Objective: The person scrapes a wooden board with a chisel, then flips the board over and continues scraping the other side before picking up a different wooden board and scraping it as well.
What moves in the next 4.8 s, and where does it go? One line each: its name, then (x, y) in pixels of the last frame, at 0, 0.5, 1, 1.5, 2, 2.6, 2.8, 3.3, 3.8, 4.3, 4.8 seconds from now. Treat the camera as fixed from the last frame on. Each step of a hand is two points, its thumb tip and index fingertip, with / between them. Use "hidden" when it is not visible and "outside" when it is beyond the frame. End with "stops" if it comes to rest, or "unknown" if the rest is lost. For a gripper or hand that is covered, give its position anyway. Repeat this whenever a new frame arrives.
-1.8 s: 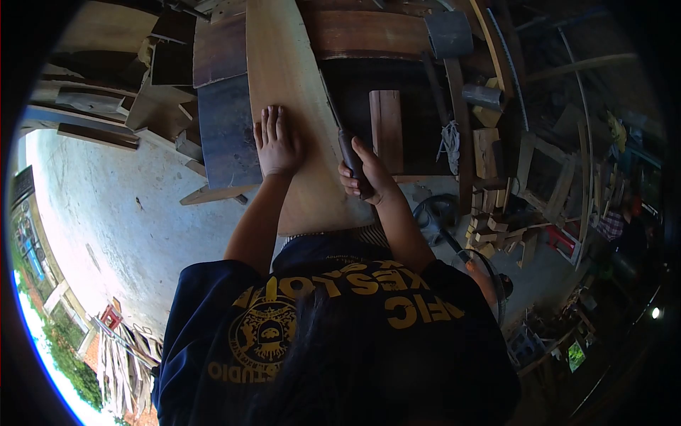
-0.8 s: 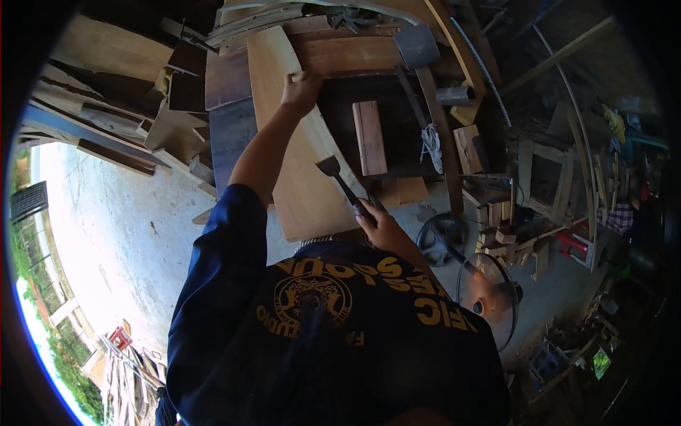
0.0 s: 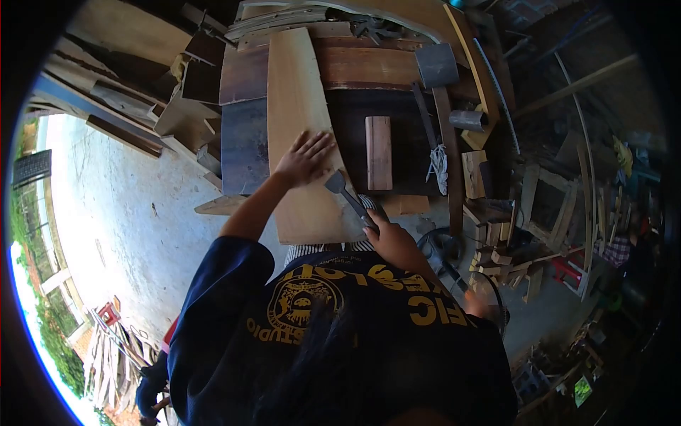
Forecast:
wide-bladed chisel with dark handle: (352, 201) (343, 208) (312, 213) (273, 221) (270, 236) (280, 226) (278, 221) (274, 210) (271, 189) (272, 189) (272, 180)
left hand: (326, 162)/(329, 137) (279, 158)/(262, 142) (283, 239)/(275, 219) (269, 257)/(270, 254) (275, 269)/(275, 268) (288, 259)/(283, 255) (286, 252)/(281, 252) (281, 237)/(278, 240) (276, 218)/(272, 223) (279, 220)/(276, 224) (280, 207)/(275, 214)
right hand: (368, 230)/(373, 211) (352, 235)/(361, 216) (313, 242)/(323, 226) (273, 232)/(282, 226) (261, 241)/(252, 228) (269, 224)/(275, 220) (266, 218)/(273, 215) (262, 204)/(270, 201) (258, 181)/(267, 180) (259, 180)/(268, 181) (260, 168)/(268, 170)

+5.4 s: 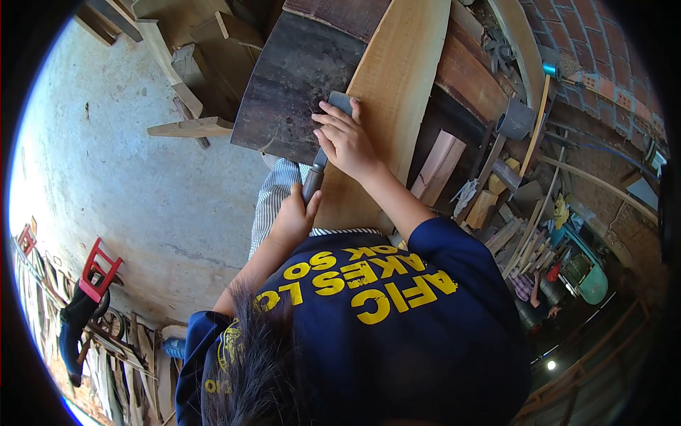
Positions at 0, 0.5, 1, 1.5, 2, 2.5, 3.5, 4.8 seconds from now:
wide-bladed chisel with dark handle: (323, 150) (326, 146) (326, 144) (349, 90) (333, 124) (341, 105) (363, 96) (380, 106)
left hand: (320, 193)/(304, 195) (322, 187)/(308, 191) (324, 185)/(307, 189) (342, 132)/(318, 137) (326, 166)/(309, 171) (332, 151)/(313, 157) (357, 133)/(332, 137) (379, 142)/(357, 138)
right hand: (318, 131)/(323, 136) (321, 126)/(325, 130) (321, 123)/(321, 120) (347, 64)/(345, 64) (329, 100)/(326, 98) (338, 80)/(337, 81) (366, 62)/(371, 34) (375, 72)/(388, 39)

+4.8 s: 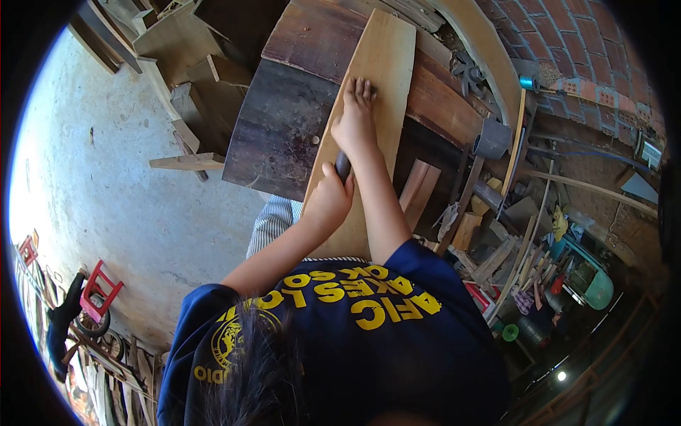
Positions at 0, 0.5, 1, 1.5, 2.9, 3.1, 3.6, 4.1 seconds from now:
wide-bladed chisel with dark handle: (350, 142) (351, 136) (361, 102) (367, 86) (373, 167) (390, 209) (373, 251) (370, 251)
left hand: (351, 176)/(332, 173) (354, 184)/(337, 171) (362, 160)/(342, 150) (373, 134)/(350, 127) (368, 210)/(354, 191) (331, 244)/(338, 218) (314, 129)/(304, 104) (294, 236)/(296, 214)
right hand: (345, 111)/(355, 78) (349, 128)/(370, 103) (359, 102)/(374, 82) (361, 76)/(380, 53) (373, 139)/(384, 114) (385, 192)/(399, 167) (368, 242)/(374, 220) (366, 242)/(371, 223)

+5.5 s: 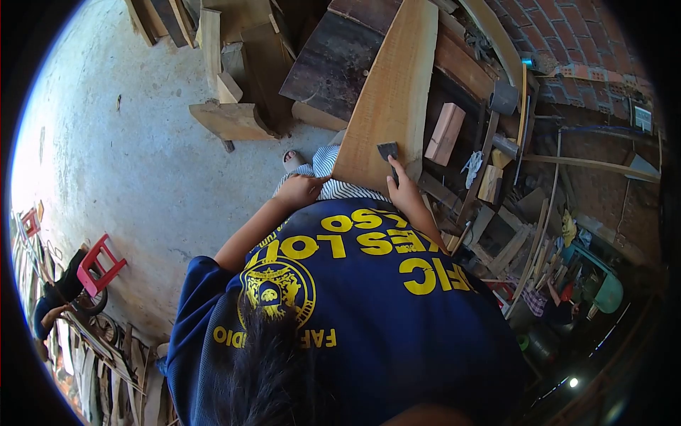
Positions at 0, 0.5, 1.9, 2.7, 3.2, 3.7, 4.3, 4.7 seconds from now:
wide-bladed chisel with dark handle: (397, 184) (404, 178) (404, 152) (406, 140) (409, 116) (407, 135) stops
left hand: (318, 189)/(329, 176) (327, 179)/(330, 174) (352, 137)/(356, 78) unknown
right hand: (389, 178)/(391, 156) (395, 165)/(399, 146) (400, 133)/(410, 115) (405, 119)/(412, 104) (409, 96)/(415, 84) (407, 110)/(413, 96) (405, 113)/(414, 98) (404, 114)/(413, 99)

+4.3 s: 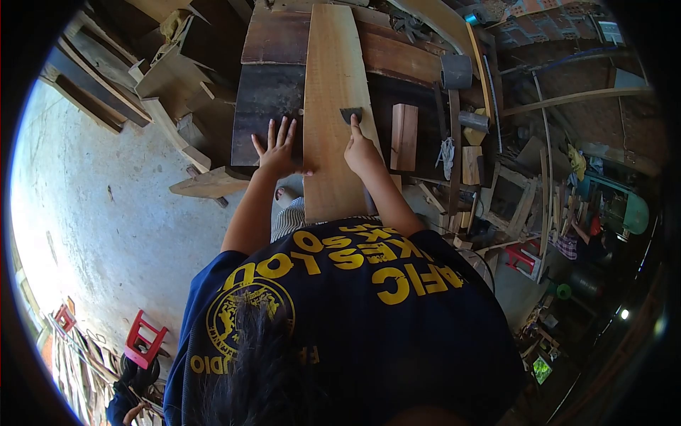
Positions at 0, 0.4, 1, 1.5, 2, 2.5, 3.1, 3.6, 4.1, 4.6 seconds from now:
wide-bladed chisel with dark handle: (362, 160) (360, 162) (364, 171) (359, 111) (361, 101) (362, 90) (353, 59) (353, 66) (354, 64) hidden
right hand: (351, 138)/(355, 117) (350, 139)/(355, 119) (353, 150)/(358, 129) (350, 89)/(353, 72) (351, 78)/(353, 63) (350, 69)/(353, 54) (344, 41)/(345, 26) (344, 44)/(345, 31) (343, 42)/(344, 28) (344, 160)/(340, 142)

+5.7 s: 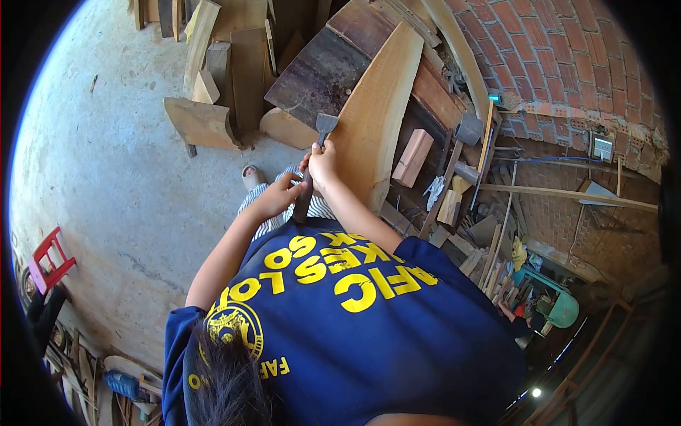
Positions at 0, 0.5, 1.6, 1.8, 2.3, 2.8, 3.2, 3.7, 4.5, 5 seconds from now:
wide-bladed chisel with dark handle: (312, 168) (321, 153) (321, 154) (323, 151) (323, 147) (323, 146) (324, 143) (324, 140) (350, 101) (347, 107)
left hand: (306, 184)/(301, 181) (313, 193)/(300, 190) (309, 194)/(294, 188) (310, 193)/(296, 188) (309, 187)/(295, 181) (309, 188)/(294, 182) (313, 184)/(298, 180) (316, 177)/(299, 175) (341, 135)/(322, 136) (340, 143)/(322, 145)
right hand: (316, 142)/(315, 146) (321, 138)/(321, 140) (321, 144)/(324, 155) (322, 142)/(326, 153) (324, 136)/(326, 145) (324, 134)/(325, 145) (326, 130)/(326, 141) (326, 125)/(329, 137) (353, 88)/(351, 101) (351, 94)/(349, 108)

